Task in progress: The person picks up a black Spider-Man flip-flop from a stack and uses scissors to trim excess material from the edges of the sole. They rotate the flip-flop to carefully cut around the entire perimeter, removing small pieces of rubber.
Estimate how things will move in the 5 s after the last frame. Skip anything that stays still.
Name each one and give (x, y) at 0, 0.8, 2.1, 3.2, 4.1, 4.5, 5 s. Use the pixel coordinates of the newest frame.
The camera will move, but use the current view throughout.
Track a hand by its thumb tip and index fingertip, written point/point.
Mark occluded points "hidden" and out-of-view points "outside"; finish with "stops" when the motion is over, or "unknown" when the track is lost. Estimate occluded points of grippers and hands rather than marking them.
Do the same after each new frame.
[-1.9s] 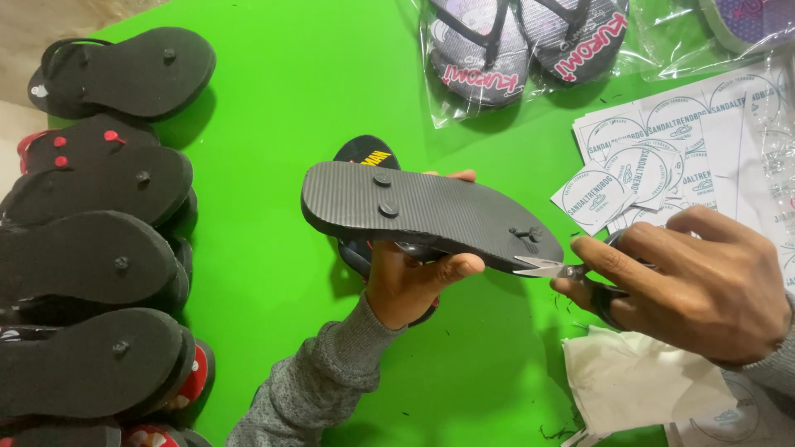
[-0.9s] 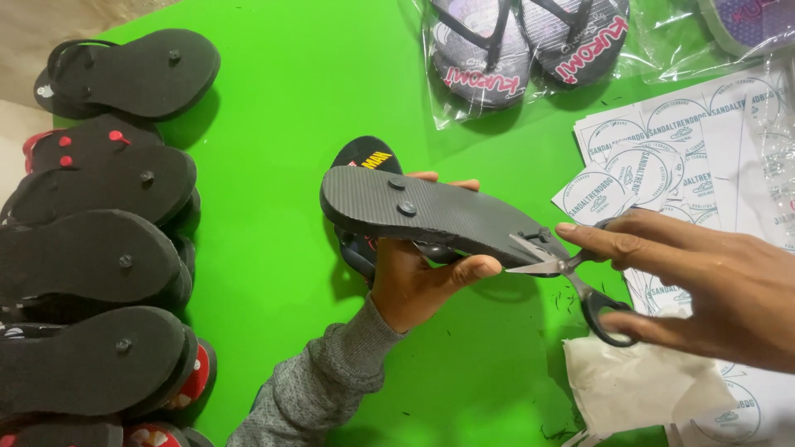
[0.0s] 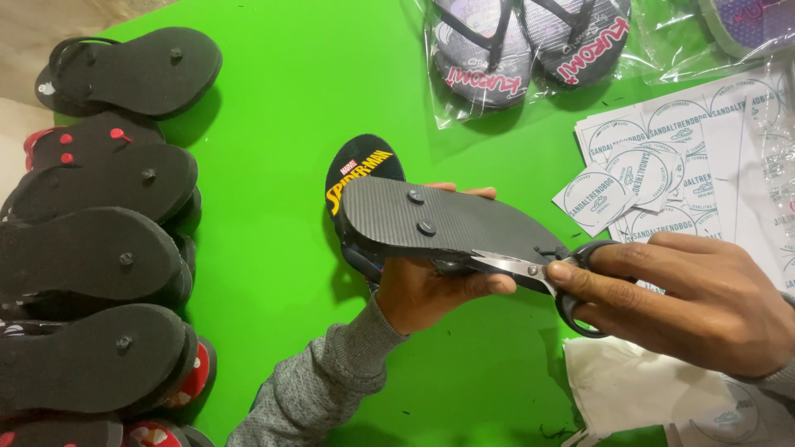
black flip-flop with ribbed sole: (455, 227) (455, 223) (461, 227) (463, 230) (441, 236) (464, 243) (435, 232)
black-handled scissors: (544, 272) (542, 270) (540, 270) (538, 272) (597, 201) (607, 227) (609, 229)
left hand: (501, 286)/(474, 201) (500, 287)/(469, 194) (506, 292)/(482, 202) (509, 296)/(480, 204) (447, 263)/(446, 165) (487, 272)/(506, 217) (463, 260)/(453, 225)
right hand: (585, 302)/(560, 266) (583, 297)/(560, 264) (584, 300)/(555, 263) (580, 302)/(553, 267) (615, 260)/(607, 182) (594, 278)/(605, 219) (580, 280)/(609, 211)

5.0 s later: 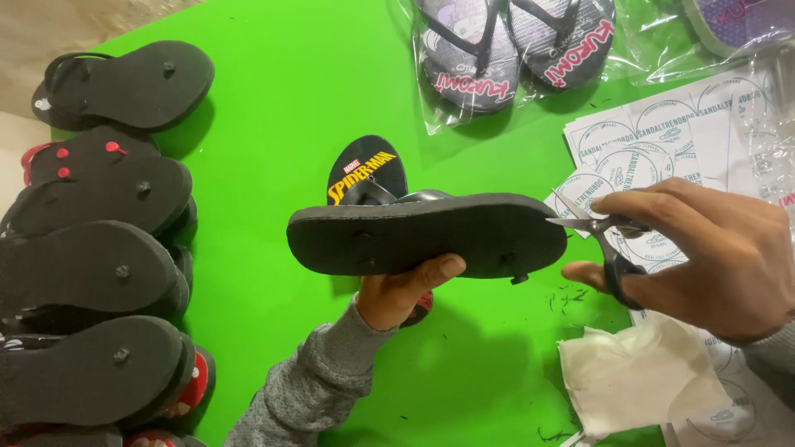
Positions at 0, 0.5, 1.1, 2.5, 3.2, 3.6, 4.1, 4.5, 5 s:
black flip-flop with ribbed sole: (427, 235) (431, 233) (431, 232) (435, 235) (435, 234) (436, 235) (445, 238) (488, 192) (457, 180)
black-handled scissors: (600, 227) (590, 230) (591, 233) (588, 238) (589, 239) (592, 230) (596, 285) (585, 290) (630, 257)
left hand: (456, 262)/(445, 227) (458, 270)/(451, 261) (455, 260)/(439, 222) (462, 266)/(452, 220) (462, 262)/(451, 216) (463, 265)/(455, 222) (484, 258)/(485, 234) (522, 295)/(507, 232) (501, 280)/(493, 220)
right hand: (573, 279)/(599, 210) (564, 254)/(587, 210) (572, 247)/(587, 223) (580, 238)/(584, 226) (577, 240)/(591, 229) (574, 241)/(593, 222) (563, 305)/(561, 264) (562, 290)/(562, 283) (571, 280)/(597, 254)

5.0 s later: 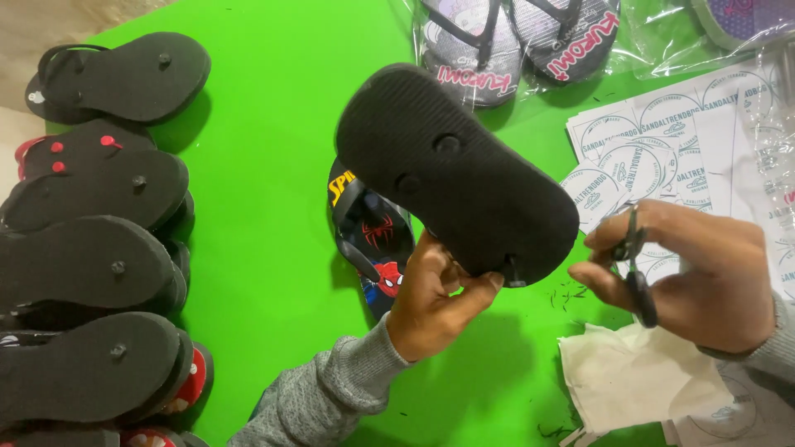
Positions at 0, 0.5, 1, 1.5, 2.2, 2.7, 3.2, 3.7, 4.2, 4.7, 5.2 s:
black flip-flop with ribbed sole: (457, 176) (417, 205) (414, 223) (425, 225) (427, 223) (429, 224) stops
black-handled scissors: (634, 255) (580, 248) (580, 255) (605, 226) (601, 229) stops
left hand: (502, 277)/(494, 217) (492, 271)/(474, 207) (468, 265)/(453, 234) (470, 269)/(466, 244) (470, 267)/(463, 223) (472, 269)/(466, 225) (474, 267)/(466, 223) (477, 269)/(469, 228) (475, 268)/(471, 218) (476, 272)/(471, 230) (477, 271)/(470, 227)
right hand: (573, 278)/(599, 252) (556, 271)/(576, 239) (575, 287)/(564, 210) (580, 247)/(603, 211) (572, 250)/(602, 224) (574, 249)/(610, 230) (576, 242)/(613, 231) (581, 243)/(615, 227) (581, 236)/(619, 234) (579, 247)/(609, 231) (583, 246)/(619, 236)

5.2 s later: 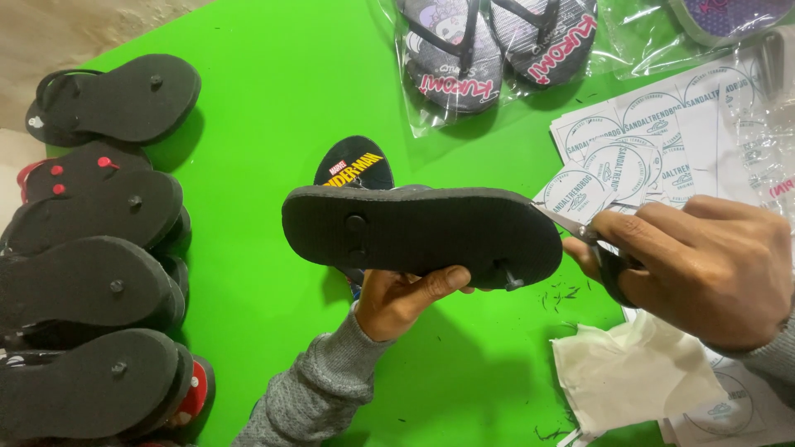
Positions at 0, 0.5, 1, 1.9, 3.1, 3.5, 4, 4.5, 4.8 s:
black-handled scissors: (588, 233) (584, 237) (584, 237) (581, 237) (580, 240) (578, 244) (577, 242) (573, 250) (575, 250)
right hand: (569, 248)/(604, 237) (565, 251)/(596, 236) (568, 245)/(604, 242) (569, 247)/(599, 242) (568, 248)/(596, 244) (573, 250)/(592, 243) (570, 250)/(593, 247) (563, 257)/(583, 243) (570, 255)/(590, 244)

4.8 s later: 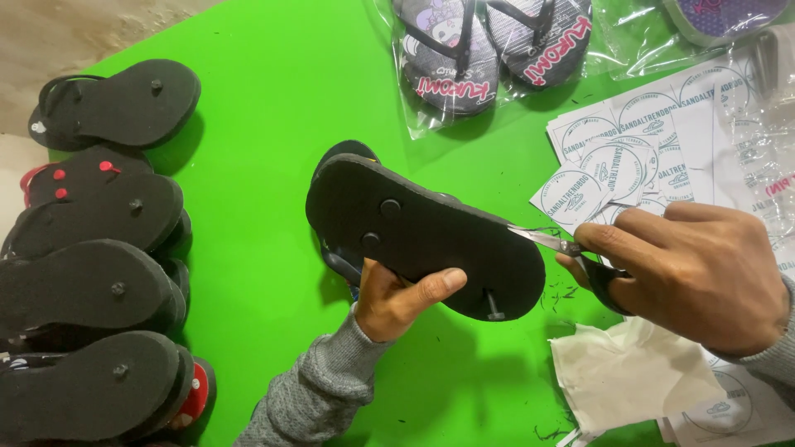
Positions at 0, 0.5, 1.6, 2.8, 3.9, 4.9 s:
left hand: (461, 273)/(452, 228) (458, 275)/(450, 224) (461, 272)/(449, 219) (467, 278)/(469, 239) (471, 282)/(474, 245) (472, 281)/(476, 249)

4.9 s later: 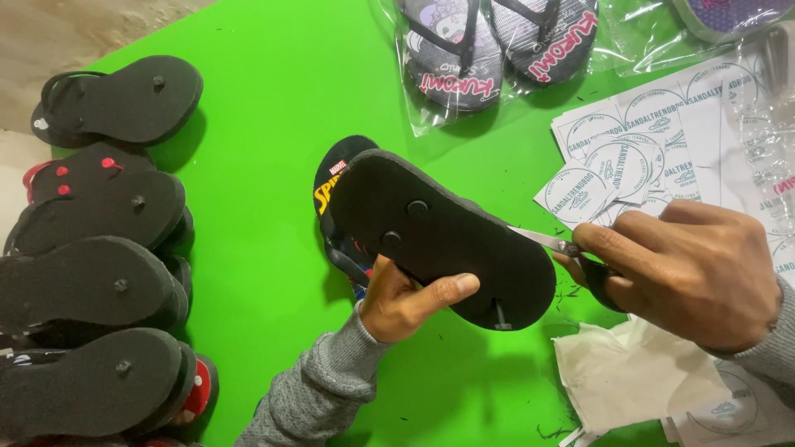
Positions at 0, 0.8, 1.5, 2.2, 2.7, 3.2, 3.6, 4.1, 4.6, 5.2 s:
black flip-flop with ribbed sole: (441, 238) (445, 240) (448, 240) (451, 241) (453, 240) (459, 242) (457, 242) (464, 247) (464, 246) (469, 251)
left hand: (475, 280)/(479, 248) (478, 282)/(481, 251) (482, 284)/(484, 251) (486, 285)/(486, 257) (487, 281)/(489, 250) (490, 285)/(491, 264) (489, 285)/(492, 253) (496, 290)/(498, 254) (496, 291)/(497, 253) (499, 296)/(502, 265)
right hand: (573, 250)/(583, 240) (584, 248)/(583, 239) (601, 247)/(578, 237) (585, 248)/(581, 234) (567, 249)/(574, 233) (586, 246)/(575, 238) (582, 251)/(577, 233) (595, 251)/(576, 231) (586, 252)/(571, 228) (601, 251)/(575, 232)

